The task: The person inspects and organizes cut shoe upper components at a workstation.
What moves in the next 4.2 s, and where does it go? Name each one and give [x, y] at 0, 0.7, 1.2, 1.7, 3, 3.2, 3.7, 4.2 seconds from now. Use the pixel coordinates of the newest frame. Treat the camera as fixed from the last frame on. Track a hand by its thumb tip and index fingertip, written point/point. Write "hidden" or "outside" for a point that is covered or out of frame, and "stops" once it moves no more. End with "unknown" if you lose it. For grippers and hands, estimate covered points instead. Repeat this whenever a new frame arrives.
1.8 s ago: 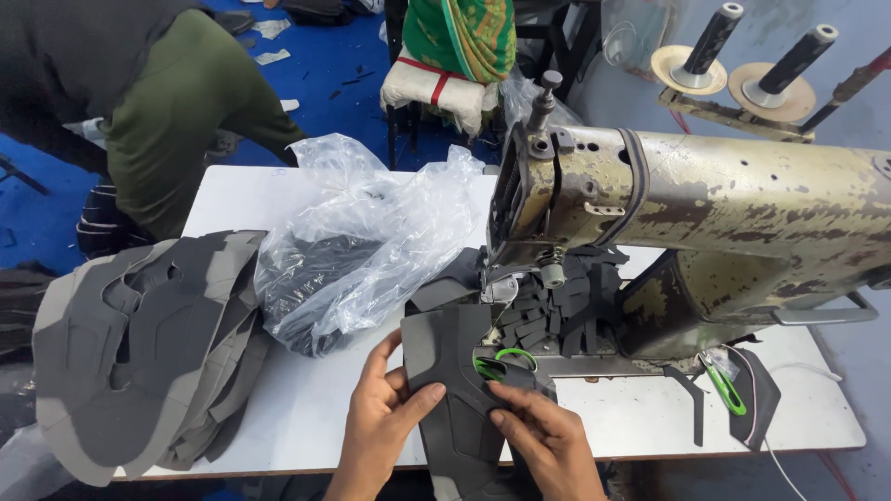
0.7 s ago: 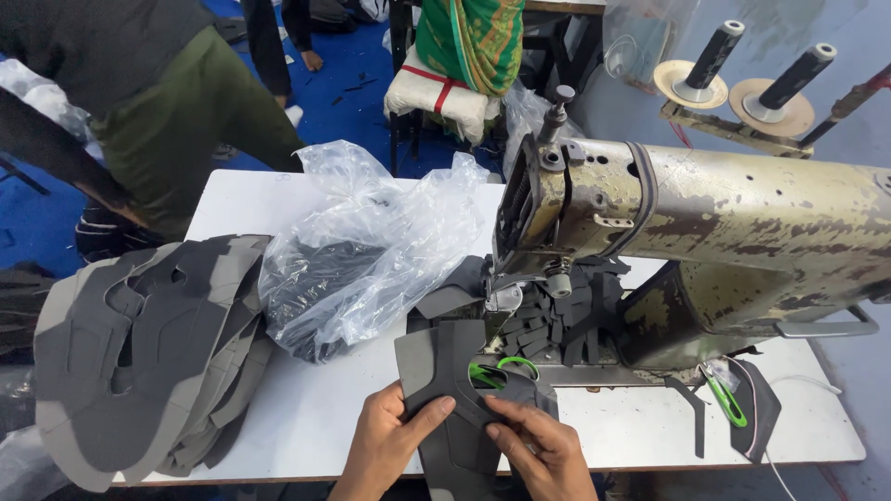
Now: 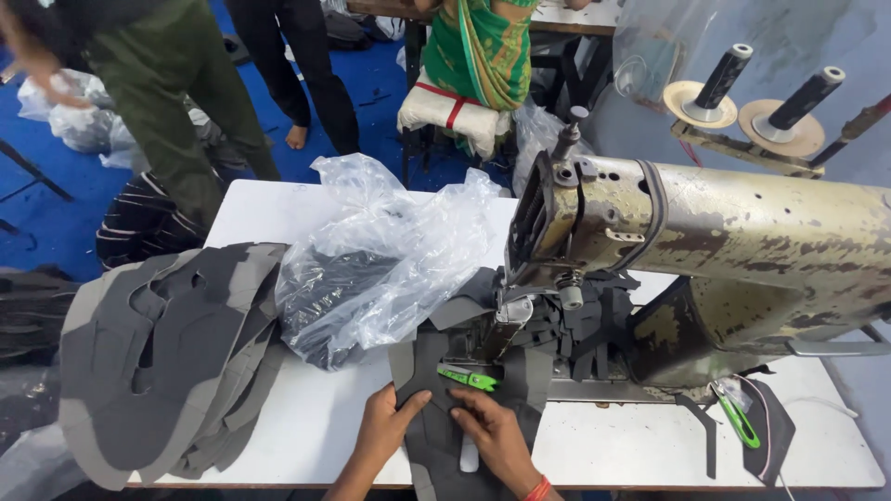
black and grey shoe upper: [459, 411] [462, 424] [458, 422] [461, 423] [466, 409] [470, 399] [445, 394] [441, 393]
left hand: [428, 393]/[427, 385] [431, 393]/[429, 384] [426, 395]/[427, 386] [428, 394]/[429, 388] [425, 403]/[412, 370] [417, 399]/[403, 362] [385, 382]/[366, 355] [386, 383]/[363, 356]
right hand: [457, 415]/[454, 394] [459, 415]/[458, 392] [457, 416]/[455, 391] [458, 416]/[457, 391] [499, 414]/[497, 405] [551, 423]/[543, 415] [605, 318]/[616, 316] [597, 328]/[615, 329]

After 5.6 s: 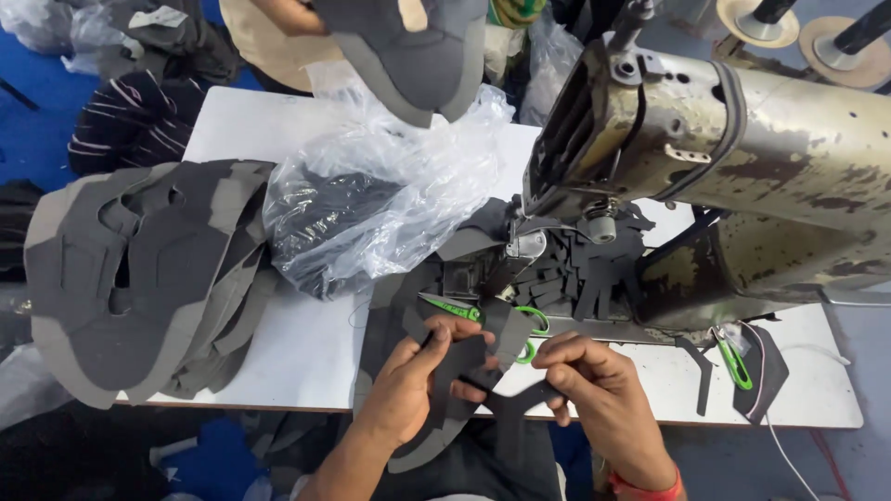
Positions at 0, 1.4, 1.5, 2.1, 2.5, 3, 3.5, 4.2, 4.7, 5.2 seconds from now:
black Y-shaped overlay piece: [510, 406] [485, 323] [484, 317] [477, 337] [444, 326] [451, 337] [479, 290] [458, 310] [459, 309] [483, 292]
black Y-shaped overlay piece: [457, 362] [428, 356] [432, 350] [429, 345] [431, 335] [434, 323] [437, 309] [438, 316] [443, 315] [433, 309]
left hand: [439, 326]/[472, 329] [446, 352]/[450, 348] [449, 354]/[453, 354] [411, 317]/[445, 320] [418, 299]/[463, 309] [421, 298]/[475, 301] [434, 305]/[456, 288] [406, 286]/[456, 286] [391, 285]/[463, 284] [365, 277]/[459, 280]
right hand: [550, 365]/[543, 364] [497, 309]/[502, 275] [489, 314]/[495, 278] [495, 311]/[490, 281] [455, 317]/[444, 294] [460, 319]/[447, 295] [488, 296]/[489, 268] [485, 308]/[486, 280] [481, 313]/[477, 292] [520, 291]/[515, 273]

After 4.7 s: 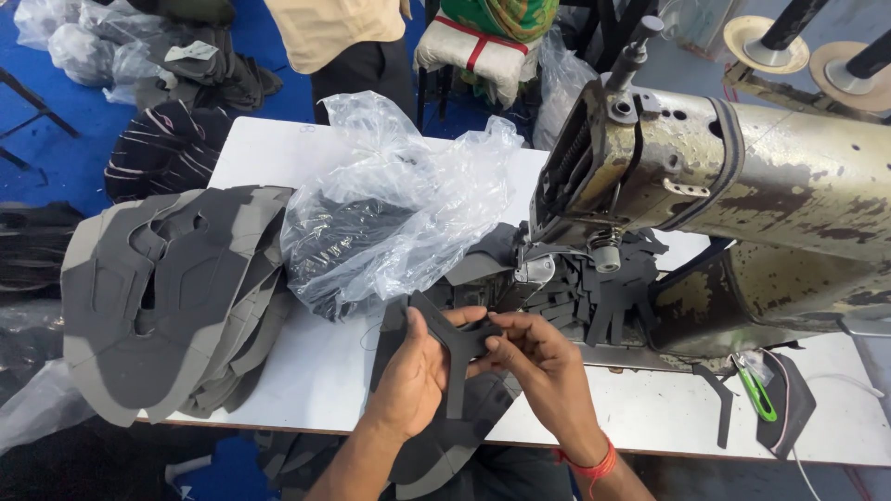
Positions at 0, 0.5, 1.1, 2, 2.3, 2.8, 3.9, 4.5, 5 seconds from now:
black Y-shaped overlay piece: [473, 338] [498, 323] [511, 310] [489, 295] [491, 292] [508, 282] [460, 326] [451, 326] [452, 324]
black Y-shaped overlay piece: [458, 344] [449, 337] [432, 320] [422, 298] [429, 312] [440, 337] [451, 329] stops
left hand: [410, 312]/[478, 315] [385, 303]/[475, 310] [378, 291]/[451, 286] [410, 306]/[432, 261] [428, 306]/[449, 282] [470, 334]/[479, 326] [452, 315]/[470, 303] [436, 306]/[462, 296] [449, 308]/[469, 291]
right hand: [495, 344]/[492, 323] [534, 324]/[529, 306] [547, 319]/[548, 293] [532, 307]/[535, 281] [532, 307]/[536, 283] [545, 303]/[554, 282] [495, 336]/[493, 308] [491, 338]/[490, 306] [497, 327]/[493, 306]

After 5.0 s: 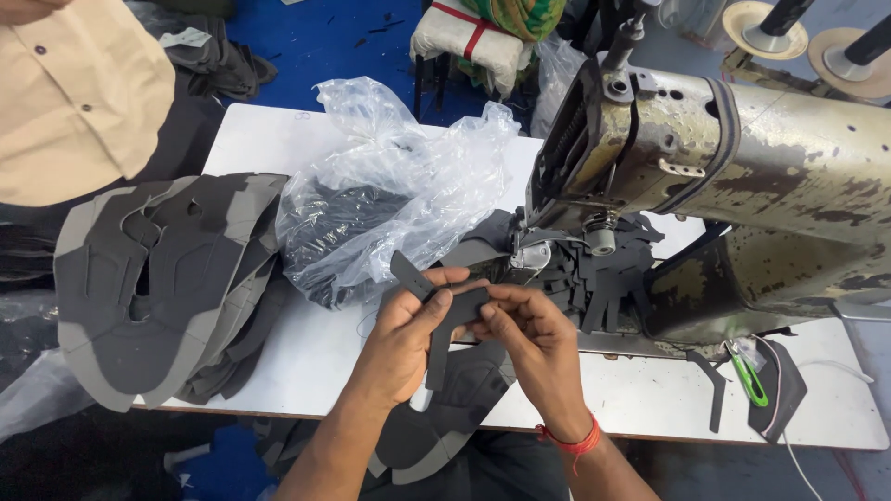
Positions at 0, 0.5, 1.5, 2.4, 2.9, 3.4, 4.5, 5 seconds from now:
black Y-shaped overlay piece: [448, 309] [466, 285] [474, 301] [473, 322] [478, 308] [476, 304] [482, 297] [488, 292]
black Y-shaped overlay piece: [444, 310] hidden hidden hidden hidden hidden hidden [479, 288]
left hand: [445, 293]/[465, 277] [459, 318]/[469, 298] [453, 309]/[458, 289] [444, 293]/[452, 281] [467, 329]/[468, 301] [462, 323]/[467, 299] [465, 333]/[463, 298] [465, 360]/[470, 302]
right hand: [493, 313]/[489, 292] [499, 291]/[501, 266] [507, 304]/[510, 279] [508, 326]/[508, 296] [514, 315]/[515, 286] [510, 313]/[512, 283] [516, 307]/[521, 279] [520, 303]/[528, 278]

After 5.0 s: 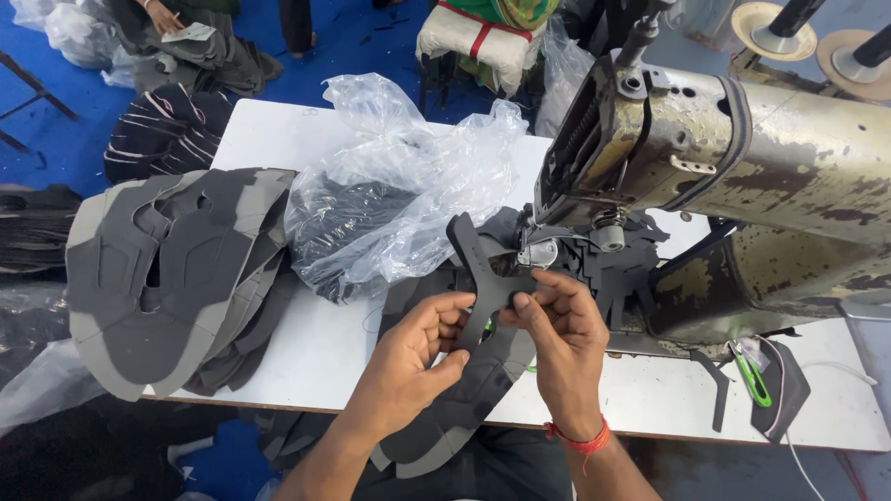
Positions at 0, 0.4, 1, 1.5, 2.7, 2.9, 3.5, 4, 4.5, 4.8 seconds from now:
black Y-shaped overlay piece: [491, 289] [489, 290] [479, 295] [472, 341] [475, 348] [480, 336] [478, 332] [476, 330] [471, 309] [459, 290]
left hand: [468, 357]/[474, 299] [457, 350]/[470, 316] [452, 335]/[450, 287] [450, 335]/[457, 301] [431, 344]/[447, 318] [455, 340]/[463, 313] [458, 330]/[464, 319] [456, 328]/[463, 321] [452, 329]/[459, 326] [441, 341]/[451, 343]
right hand: [524, 300]/[532, 276] [520, 302]/[529, 280] [511, 308]/[519, 284] [505, 347]/[505, 314] [507, 351]/[512, 318] [513, 345]/[519, 315] [512, 340]/[529, 319] [489, 342]/[508, 295] [485, 320]/[503, 284] [473, 298]/[493, 265]

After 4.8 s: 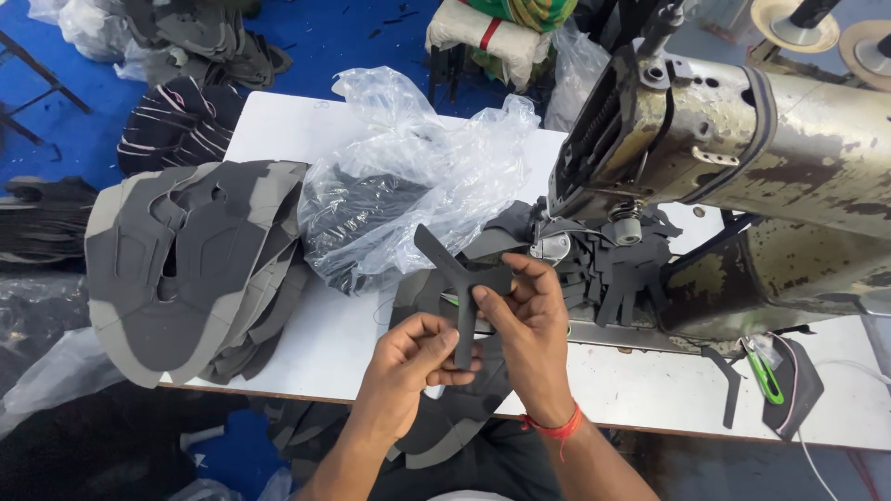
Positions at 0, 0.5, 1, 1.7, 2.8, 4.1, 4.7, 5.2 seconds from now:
black and grey shoe upper: [452, 376] [452, 376] [452, 376] [452, 376] [452, 376] [476, 346] [452, 343] [452, 343]
black Y-shaped overlay piece: [469, 283] [473, 282] [477, 290] [480, 291] [466, 318] [605, 287] [608, 349] [506, 355]
left hand: [451, 333]/[460, 336] [458, 346]/[464, 330] [455, 351]/[460, 334] [454, 350]/[462, 338] [450, 339]/[464, 338] [429, 352]/[425, 343] [471, 358]/[461, 320] [475, 399]/[480, 390]
right hand: [483, 291]/[503, 258] [485, 292]/[507, 257] [507, 284]/[505, 253] [513, 290]/[512, 268] [499, 313]/[504, 312] [611, 277]/[616, 286] [623, 366]/[623, 354] [518, 343]/[519, 335]

